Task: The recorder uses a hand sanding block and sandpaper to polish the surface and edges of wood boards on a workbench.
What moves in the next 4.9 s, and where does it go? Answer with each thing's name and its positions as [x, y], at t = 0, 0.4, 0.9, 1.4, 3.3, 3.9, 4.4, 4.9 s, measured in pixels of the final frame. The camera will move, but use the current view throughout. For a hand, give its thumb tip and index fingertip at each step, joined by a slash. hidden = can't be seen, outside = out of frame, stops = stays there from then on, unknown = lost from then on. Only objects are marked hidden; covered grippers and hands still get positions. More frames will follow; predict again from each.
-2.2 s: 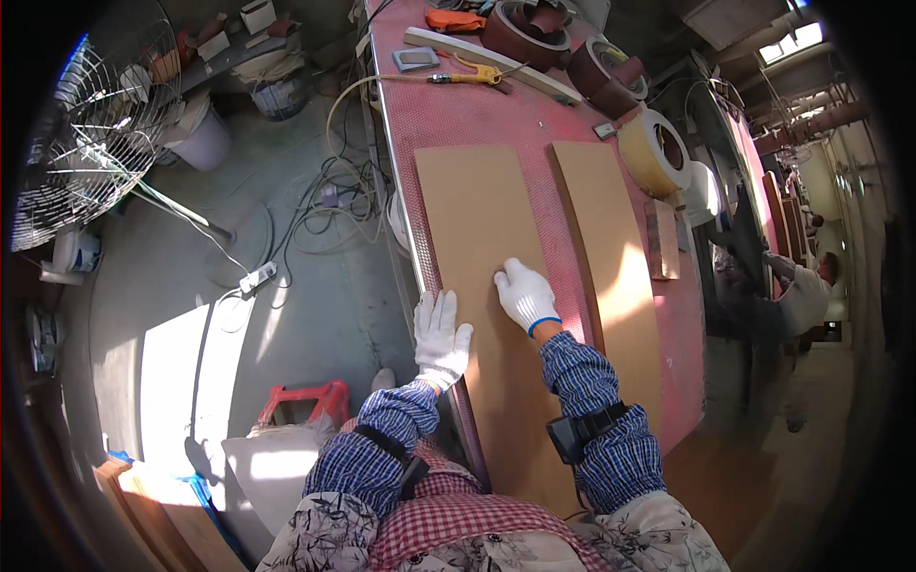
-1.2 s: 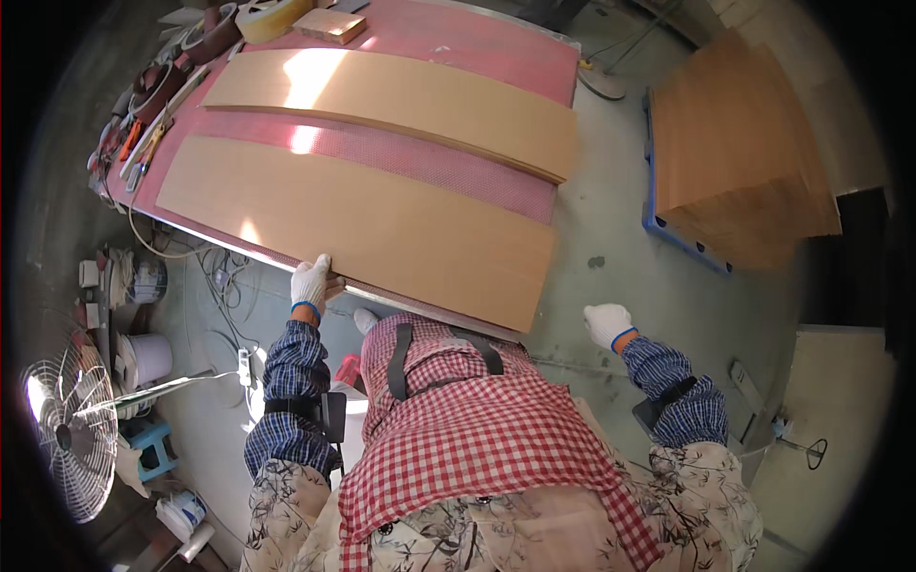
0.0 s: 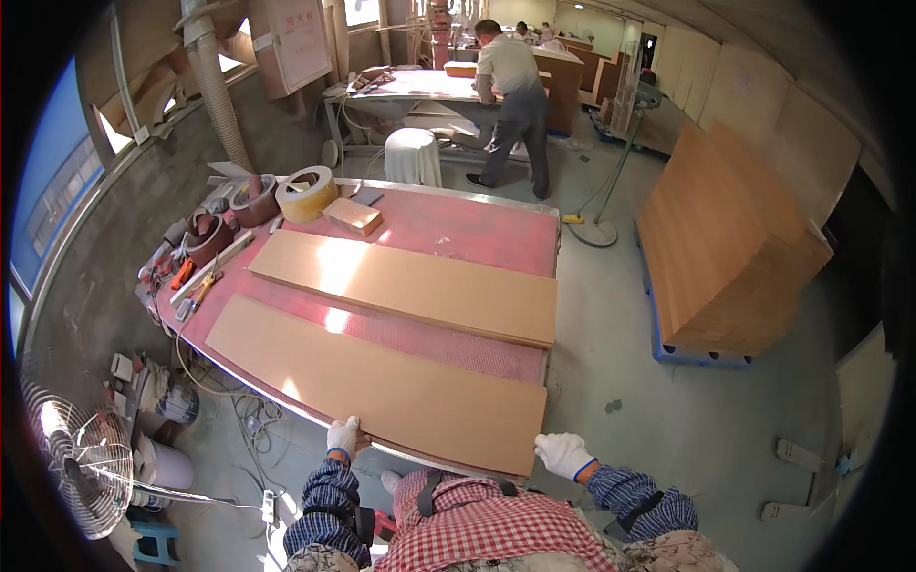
left hand: [354, 417]/[361, 423] [359, 417]/[366, 425] [360, 414]/[363, 422] [359, 415]/[360, 420] [358, 416]/[361, 422] [365, 413]/[365, 422] [522, 532]/[520, 516] [678, 528]/[685, 515]

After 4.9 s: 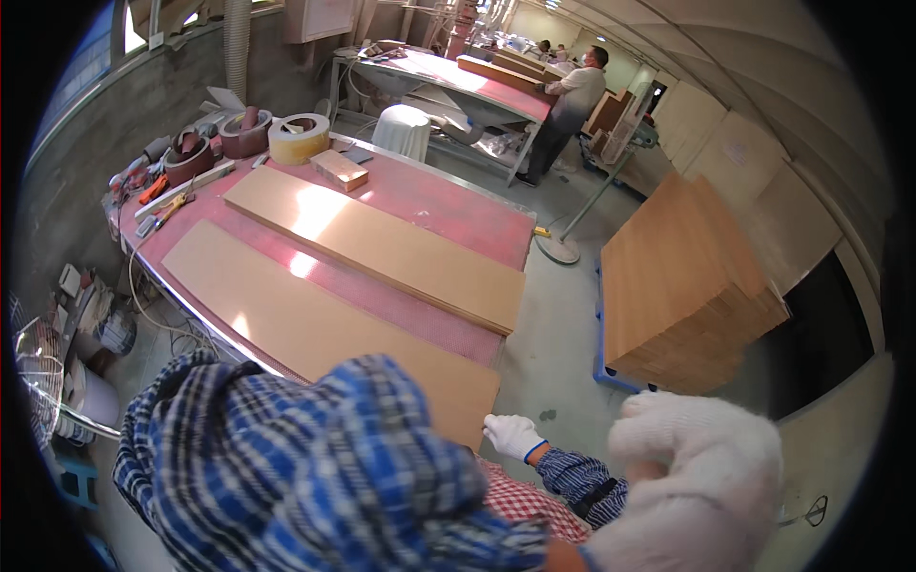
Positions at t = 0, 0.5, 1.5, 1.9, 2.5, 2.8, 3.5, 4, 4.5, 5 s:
long light-brown wood board: [318, 327] [314, 323] [346, 353] [343, 349] [331, 349] [304, 338] [275, 315] [273, 304] [299, 333] [320, 342]
small piece of sandpaper: hidden hidden [489, 430] [475, 426] [380, 380] [325, 349] [219, 262] [202, 240] [287, 318] [453, 420]
left hand: [655, 503]/[662, 491] [470, 408]/[472, 379] [342, 402]/[318, 380] [344, 404]/[320, 381] [361, 408]/[334, 383] [353, 407]/[349, 393] [380, 423]/[387, 410] [386, 417]/[392, 406] [359, 409]/[358, 401] [307, 381]/[303, 387]
right hand: [490, 431]/[497, 427] [492, 437]/[497, 432] [491, 437]/[496, 431] [478, 432]/[484, 428] [385, 384]/[391, 380] [330, 352]/[339, 348] [220, 262]/[229, 260] [201, 241]/[209, 237] [287, 320]/[297, 316] [461, 429]/[468, 424]

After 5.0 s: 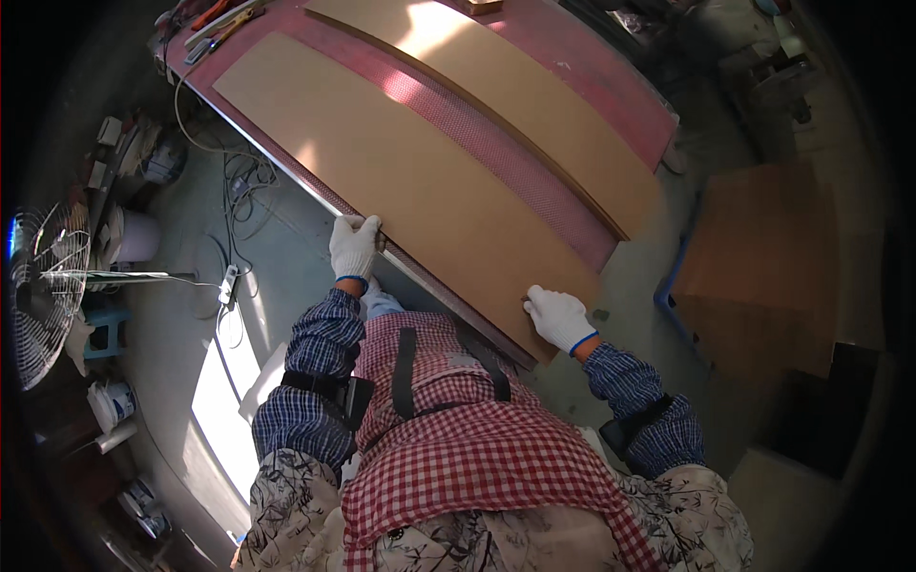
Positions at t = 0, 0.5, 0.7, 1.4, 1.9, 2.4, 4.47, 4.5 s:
long light-brown wood board: [401, 179] [422, 205] [424, 207] [427, 196] [383, 160] [358, 156] [451, 223] [451, 224]
small piece of sandpaper: [525, 297] [547, 340] [555, 355] hidden hidden [276, 88] [582, 379] [581, 379]
left hand: [377, 221]/[371, 226] [359, 212]/[360, 216] [360, 211]/[362, 215] [376, 223]/[378, 230] [420, 256]/[417, 270] [462, 283]/[458, 296] [378, 212]/[382, 215] [377, 212]/[380, 215]
right hand: [530, 310]/[539, 307] [561, 367]/[569, 363] [555, 364]/[563, 360] [508, 319]/[516, 317] [373, 190]/[386, 190] [275, 95]/[286, 91] [581, 385]/[581, 386] [581, 385]/[582, 386]

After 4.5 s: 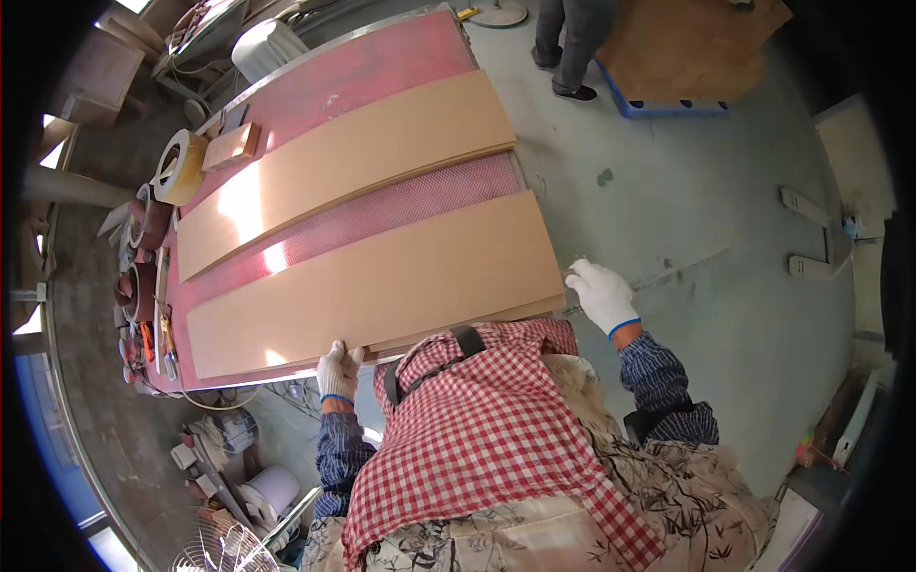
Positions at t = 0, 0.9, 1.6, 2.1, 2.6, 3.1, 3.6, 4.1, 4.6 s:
long light-brown wood board: [379, 289] [371, 295] [344, 290] [318, 290] [342, 289] [318, 277] [312, 200] [340, 190] [320, 205]
small piece of sandpaper: [570, 272] hidden hidden [300, 320] [585, 219] hidden hidden hidden hidden
left hand: [335, 340]/[339, 338] [338, 343]/[341, 343] [353, 334]/[356, 340] [357, 333]/[362, 337] [326, 326]/[340, 320] [327, 317]/[336, 309] [322, 236]/[336, 235] [323, 230]/[334, 240] [328, 227]/[340, 242]
right hand: [573, 277]/[579, 274] [524, 294]/[516, 286] [368, 323]/[369, 315] [305, 324]/[311, 314] [582, 207]/[583, 210] [576, 215]/[576, 218] [560, 152]/[562, 161] [527, 146]/[537, 150] [529, 144]/[539, 145]

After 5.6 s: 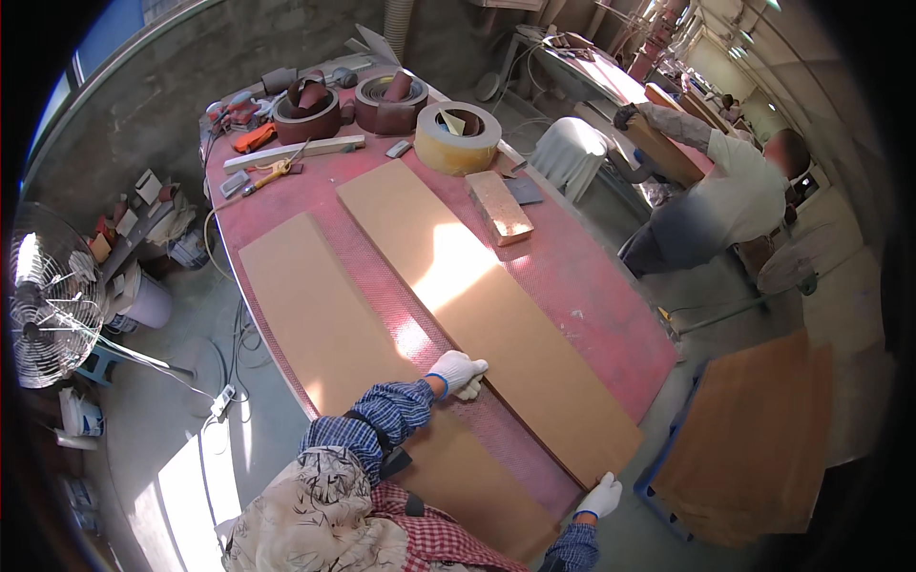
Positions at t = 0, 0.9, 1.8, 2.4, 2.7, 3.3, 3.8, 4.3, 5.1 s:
long light-brown wood board: [487, 307] [487, 328] stops
left hand: [486, 364]/[477, 381] [421, 419]/[426, 394] [413, 418]/[421, 390] unknown
right hand: [611, 475]/[607, 479] [563, 516]/[560, 518] [548, 509]/[550, 514] stops

